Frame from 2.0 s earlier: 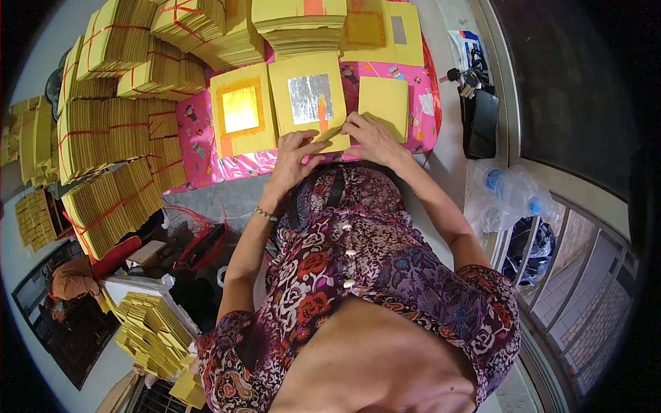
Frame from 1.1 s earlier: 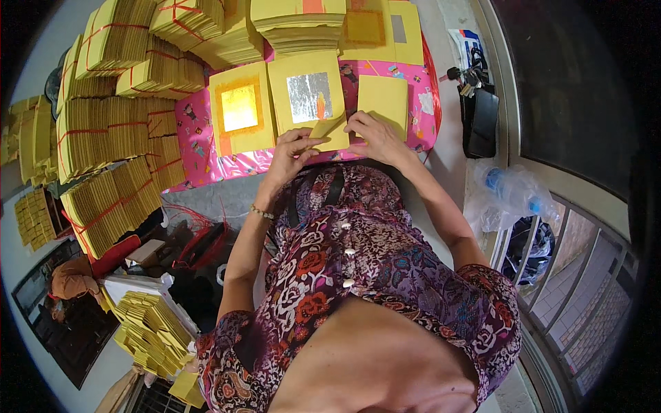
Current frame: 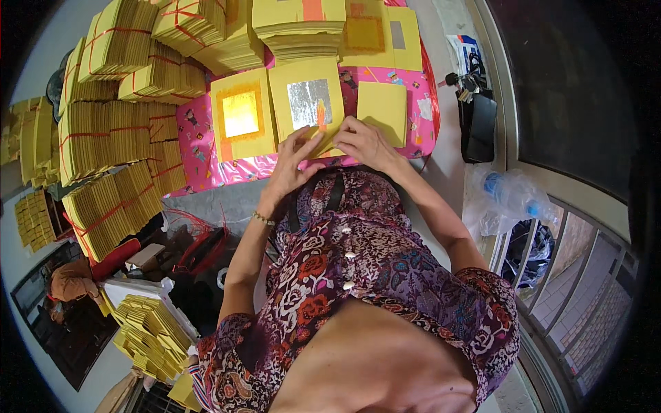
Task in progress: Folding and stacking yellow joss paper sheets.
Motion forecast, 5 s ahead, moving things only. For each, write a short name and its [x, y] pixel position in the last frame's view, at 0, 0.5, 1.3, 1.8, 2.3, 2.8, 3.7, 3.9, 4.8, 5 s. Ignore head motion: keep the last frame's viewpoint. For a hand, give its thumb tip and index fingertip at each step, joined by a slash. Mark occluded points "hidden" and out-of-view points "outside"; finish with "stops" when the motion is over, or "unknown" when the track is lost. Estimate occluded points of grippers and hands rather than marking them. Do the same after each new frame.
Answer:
yellow joss paper sheets with silver foil: [308, 102] [311, 99] [317, 129] [314, 118] [316, 118] [316, 127] [322, 122] [328, 122] stops
left hand: [321, 167]/[320, 134] [293, 148]/[295, 132] [280, 141]/[265, 128] [282, 141]/[267, 127] [282, 138]/[269, 126] [287, 135]/[279, 122] [311, 121]/[304, 112] [314, 121]/[311, 115] stops
right hand: [341, 147]/[341, 141] [333, 118]/[332, 105] [361, 80]/[334, 80] [378, 82]/[351, 77] [378, 82]/[350, 84] [375, 77]/[347, 89] [352, 99]/[336, 94] [336, 115]/[334, 101] [342, 113]/[337, 109] [342, 114]/[336, 109]

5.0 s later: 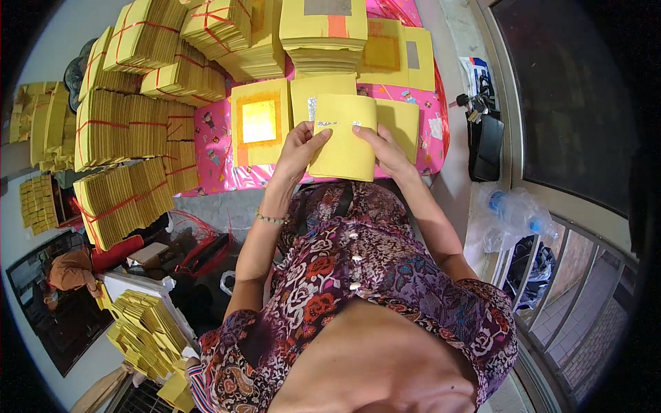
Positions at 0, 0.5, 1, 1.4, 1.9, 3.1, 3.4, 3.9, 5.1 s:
yellow joss paper sheets with silver foil: [344, 136] [342, 138] [348, 139] [350, 147] [354, 146] [395, 130] [396, 128] [406, 127] [395, 130]
left hand: [329, 130]/[327, 128] [333, 138]/[329, 120] [336, 141]/[328, 119] [333, 143]/[324, 120] [333, 142]/[328, 123] [369, 130]/[360, 123] [375, 124]/[369, 122] [381, 126]/[374, 116] [373, 128]/[366, 122]
right hand: [355, 128]/[350, 123] [351, 138]/[350, 115] [358, 139]/[354, 123] [370, 120]/[361, 115] [369, 129]/[359, 131] [395, 157]/[395, 163] [402, 150]/[399, 156] [414, 130]/[406, 132] [396, 115]/[407, 116]

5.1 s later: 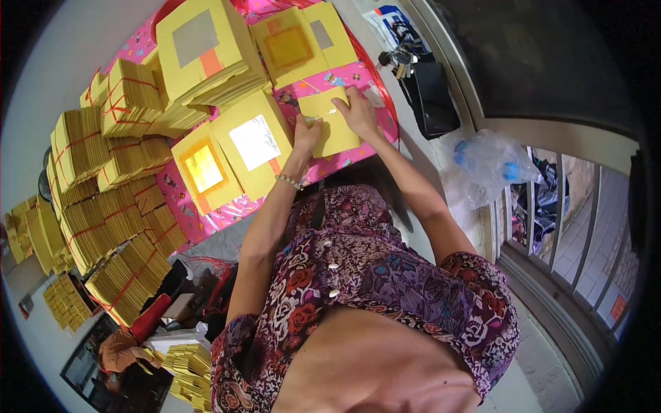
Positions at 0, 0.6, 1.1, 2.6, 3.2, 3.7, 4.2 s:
yellow joss paper sheets with silver foil: [329, 122] [331, 117] [316, 123] stops
yellow joss paper sheets with silver foil: [254, 142] [254, 142] [254, 142] [244, 153] [245, 151] [233, 152] [252, 170]
left hand: [321, 119]/[312, 116] [324, 126]/[301, 112] [325, 130]/[309, 111] [289, 187]/[277, 174] [290, 184]/[278, 172] [257, 173]/[253, 160] [275, 162]/[257, 147]
right hand: [335, 100]/[347, 95] [333, 128]/[338, 99] [335, 130]/[338, 101] [304, 167]/[308, 162] [304, 163]/[308, 159] [292, 144]/[297, 102] [291, 157]/[281, 131]

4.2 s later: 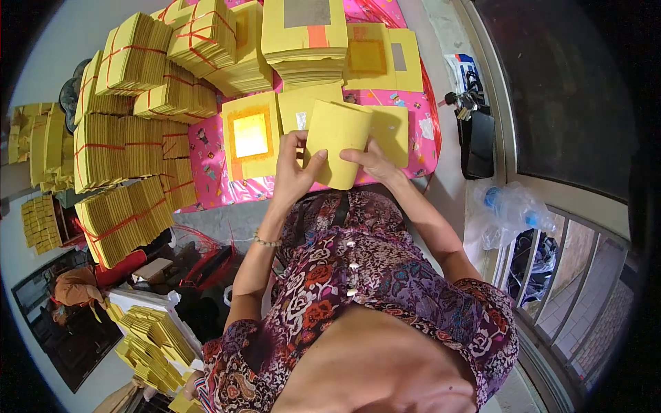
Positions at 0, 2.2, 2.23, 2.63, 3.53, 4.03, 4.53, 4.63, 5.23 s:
yellow joss paper sheets with silver foil: [338, 142] [349, 133] [348, 131] [350, 129] [365, 142] [371, 150] [374, 152] [376, 150] [385, 133]
left hand: [324, 153]/[311, 133] [340, 128]/[338, 113] [340, 126]/[337, 113] [340, 122]/[337, 114] [349, 144]/[338, 121] [350, 149]/[341, 129] [347, 152]/[342, 137] [348, 150]/[344, 137] [360, 136]/[353, 129]
right hand: [343, 153]/[336, 127] [359, 117]/[358, 105] [359, 115]/[357, 104] [361, 112]/[357, 102] [389, 116]/[381, 110] [380, 141]/[373, 136] [371, 170]/[369, 165] [373, 168]/[372, 168] [382, 160]/[394, 159]

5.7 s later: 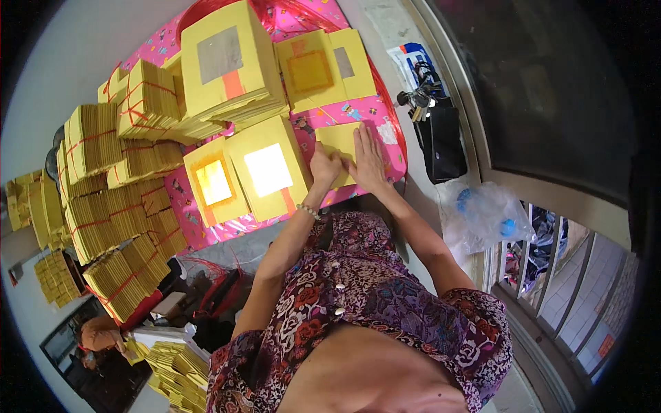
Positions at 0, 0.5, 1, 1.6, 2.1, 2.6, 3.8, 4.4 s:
yellow joss paper sheets with silver foil: [343, 153] [370, 146] stops
yellow joss paper sheets with gold foil: [214, 182] [214, 182] [214, 182] [214, 182] [242, 164] [237, 165] [236, 167] [246, 187]
left hand: [336, 153]/[323, 143] [332, 165]/[315, 146] [243, 217]/[235, 208] [249, 199]/[243, 185] [241, 196]/[240, 188] [235, 196]/[236, 190] [249, 189]/[248, 174] [252, 189]/[247, 173]
right hand: [347, 161]/[359, 130] [354, 154]/[365, 124] [310, 163]/[306, 142] [279, 185]/[272, 174] [270, 179]/[276, 175] [263, 183]/[270, 180] [260, 179]/[257, 162] [269, 172]/[255, 151]

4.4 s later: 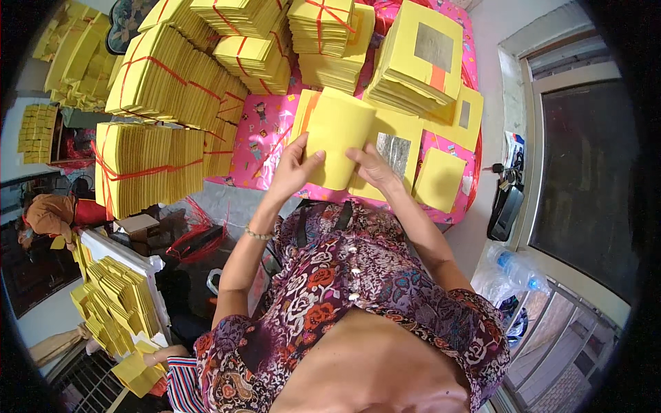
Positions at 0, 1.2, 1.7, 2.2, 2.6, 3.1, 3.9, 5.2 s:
yellow joss paper sheets with gold foil: [337, 138] [342, 148] [344, 147] [349, 152] [350, 154] [351, 156] [306, 173] [258, 166]
left hand: [325, 153]/[326, 138] [332, 139]/[333, 126] [338, 143]/[338, 128] [340, 150]/[335, 131] [339, 151]/[336, 134] [337, 152]/[334, 135] [296, 168]/[294, 152] [251, 172]/[243, 167]
right hand: [349, 148]/[339, 128] [349, 139]/[349, 129] [349, 146]/[357, 125] [358, 148]/[359, 132] [362, 144]/[358, 134] [369, 137]/[363, 130] [326, 168]/[324, 170] [330, 179]/[328, 161]

